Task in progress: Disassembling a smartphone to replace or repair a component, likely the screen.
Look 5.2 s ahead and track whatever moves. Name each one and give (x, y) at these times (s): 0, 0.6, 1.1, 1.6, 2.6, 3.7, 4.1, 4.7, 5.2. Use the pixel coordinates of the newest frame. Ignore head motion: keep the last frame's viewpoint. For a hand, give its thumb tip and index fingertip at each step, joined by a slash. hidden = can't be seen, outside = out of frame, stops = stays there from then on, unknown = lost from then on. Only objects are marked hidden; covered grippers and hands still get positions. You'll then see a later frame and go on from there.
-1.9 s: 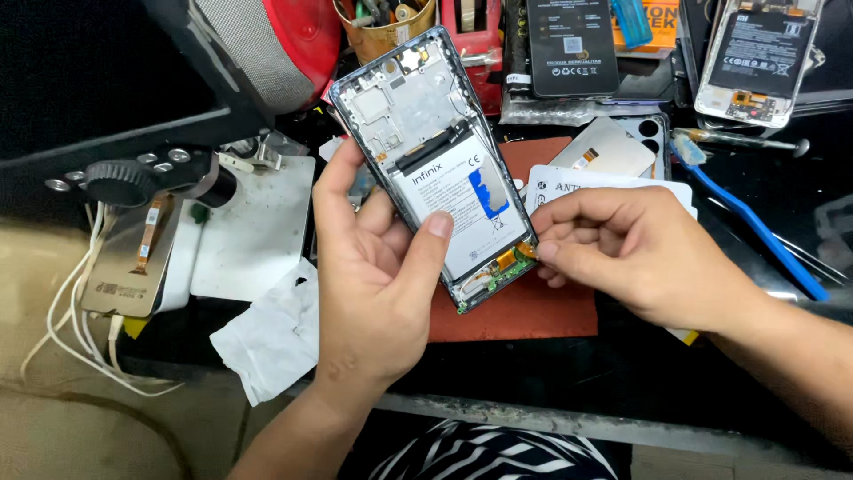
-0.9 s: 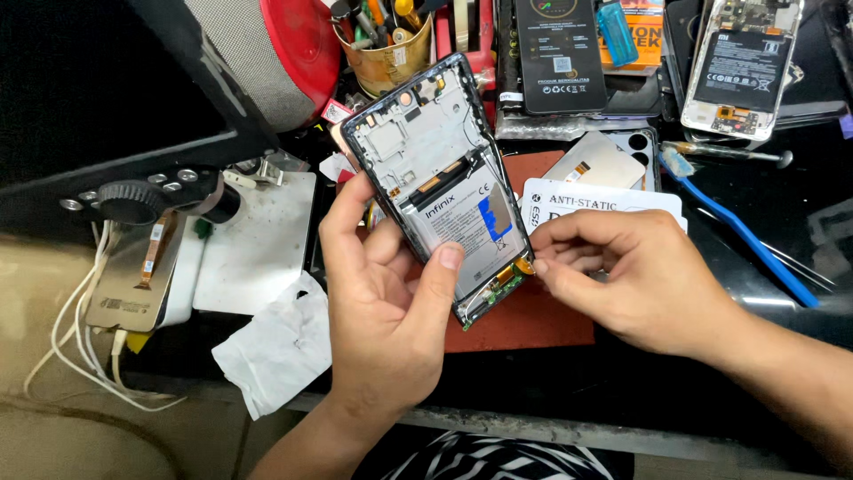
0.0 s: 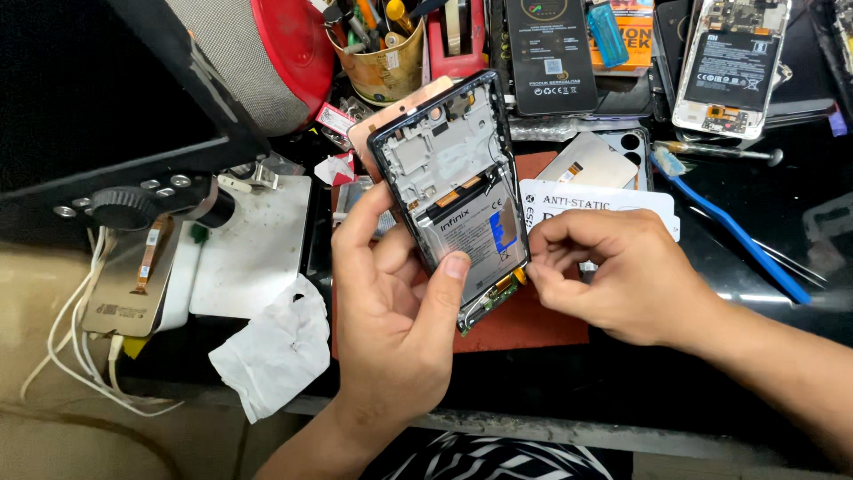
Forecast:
Infinix phone frame with battery: (450, 197) (501, 189) (479, 205) (438, 244) (460, 220) (395, 271) (344, 313) (361, 296) (376, 280)
copper-backed screen panel: (432, 203) (450, 184) (427, 218) (380, 247) (407, 223) (356, 286) (328, 330) (338, 315) (340, 301)
left hand: (458, 261)/(396, 186) (518, 273)/(458, 178) (483, 325)/(452, 208) (389, 292)/(395, 293) (416, 272)/(414, 304) (458, 377)/(443, 247) (374, 421)/(378, 246) (374, 400)/(408, 244) (378, 363)/(392, 242)
right hand: (534, 272)/(536, 267) (504, 304)/(541, 163) (492, 321)/(510, 179) (474, 340)/(512, 201) (487, 321)/(541, 176) (477, 403)/(486, 183) (502, 350)/(504, 307) (502, 335)/(498, 314) (499, 342)/(500, 315)

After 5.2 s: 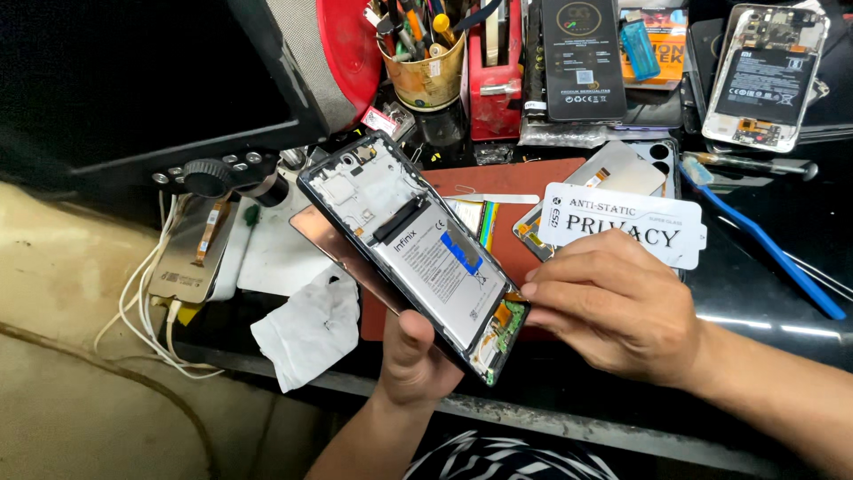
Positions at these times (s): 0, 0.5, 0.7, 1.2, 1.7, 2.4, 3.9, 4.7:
Infinix phone frame with battery: (414, 255) (417, 256) (417, 253) (426, 260) (440, 254) (479, 249) (394, 291) (429, 221)
copper-backed screen panel: (381, 271) (381, 271) (380, 267) hidden hidden (427, 235) (377, 306) hidden
left hand: (412, 324)/(429, 226) (425, 323)/(438, 223) (420, 325)/(438, 223) (363, 306)/(488, 253) (374, 287)/(498, 253) (503, 311)/(494, 267) (378, 364)/(433, 255) (386, 252)/(425, 177)
right hand: (523, 319)/(525, 293) (529, 315)/(529, 291) (534, 315)/(528, 289) (533, 349)/(527, 330) (521, 359)/(528, 334) (573, 269)/(554, 267) (656, 221)/(652, 208) (835, 305)/(802, 259)

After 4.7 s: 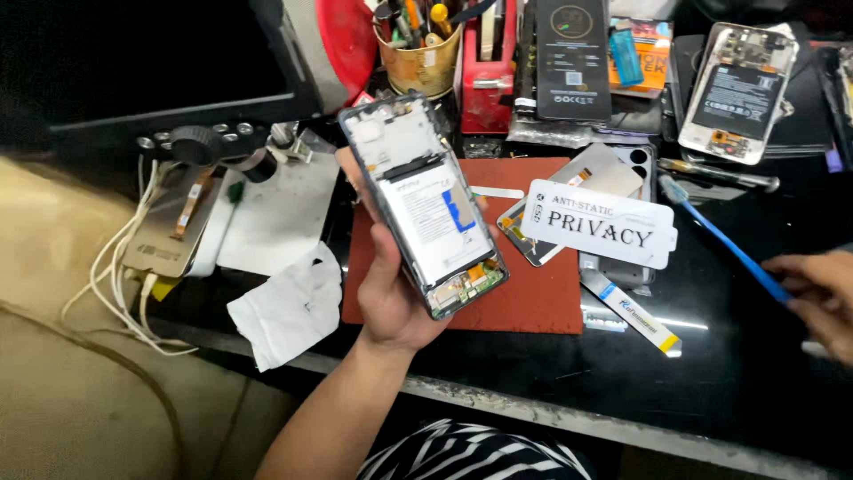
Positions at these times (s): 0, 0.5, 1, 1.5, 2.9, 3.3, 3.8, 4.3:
Infinix phone frame with battery: (424, 204) (445, 149) (447, 159) (434, 158) (445, 168) stops
copper-backed screen panel: hidden hidden (433, 169) (418, 169) (418, 180) stops
blue toothbrush: (730, 247) (733, 249) (673, 188) stops
left hand: (380, 230)/(421, 161) (389, 157)/(474, 129) (400, 170)/(471, 131) (394, 175)/(461, 132) (436, 205)/(476, 149) (442, 207)/(477, 150) (444, 215)/(474, 153) (450, 215)/(473, 152)

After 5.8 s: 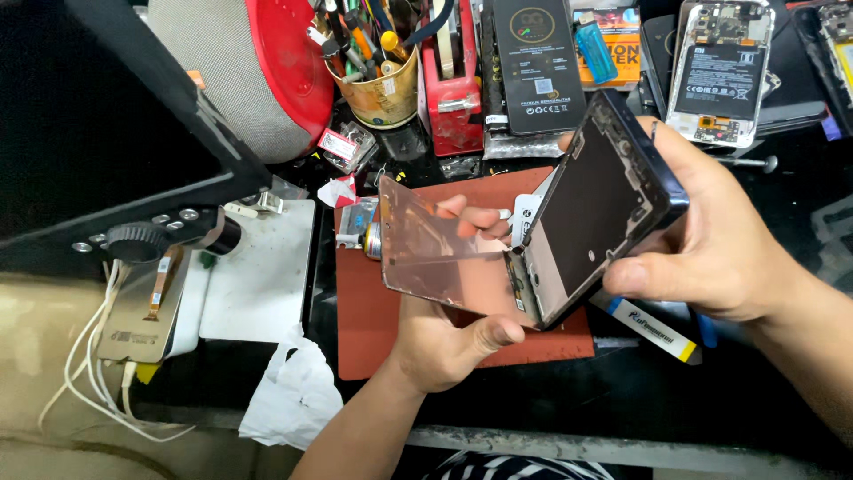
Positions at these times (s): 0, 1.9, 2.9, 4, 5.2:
Infinix phone frame with battery: (600, 207) (815, 288) hidden (697, 290) (697, 290)
copper-backed screen panel: (450, 256) (449, 237) (507, 260) (523, 284) (533, 290)
left hand: (507, 331)/(460, 206) (464, 258)/(456, 225) (476, 267)/(483, 294) (469, 278)/(465, 307) (473, 285)/(455, 323)
right hand: (611, 275)/(577, 146) (798, 342)/(779, 213) (587, 286)/(583, 229) (550, 313)/(572, 315) (559, 314)/(560, 312)

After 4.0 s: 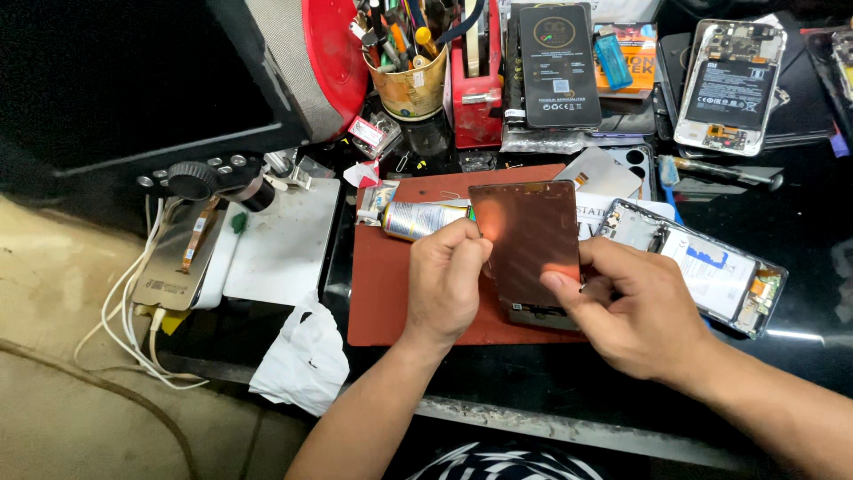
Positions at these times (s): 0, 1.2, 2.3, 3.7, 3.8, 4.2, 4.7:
copper-backed screen panel: (529, 253) (538, 257) (539, 260) (530, 266) (528, 268) (525, 271) (521, 271)
left hand: (480, 244)/(474, 271) (483, 244)/(464, 278) (493, 252)/(466, 283) (486, 247)/(463, 279) (477, 250)/(453, 278) stops
right hand: (553, 282)/(573, 287) (561, 284)/(562, 284) (561, 287)/(568, 290) (555, 289)/(563, 295) (553, 292)/(552, 290) (548, 295)/(559, 302) (547, 293)/(543, 293)

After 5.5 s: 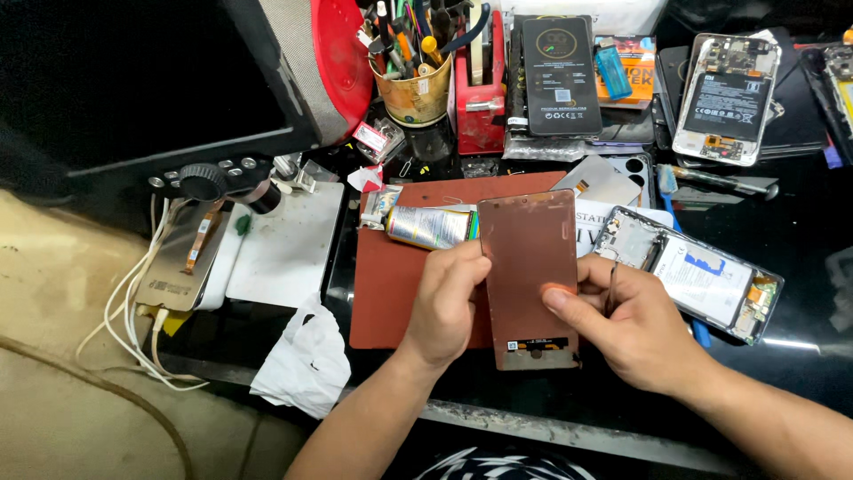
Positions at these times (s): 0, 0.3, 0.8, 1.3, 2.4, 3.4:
left hand: (487, 259)/(465, 288) (481, 257)/(462, 284) (473, 255)/(450, 277) (485, 258)/(461, 282) (482, 258)/(453, 279) (490, 247)/(461, 275)

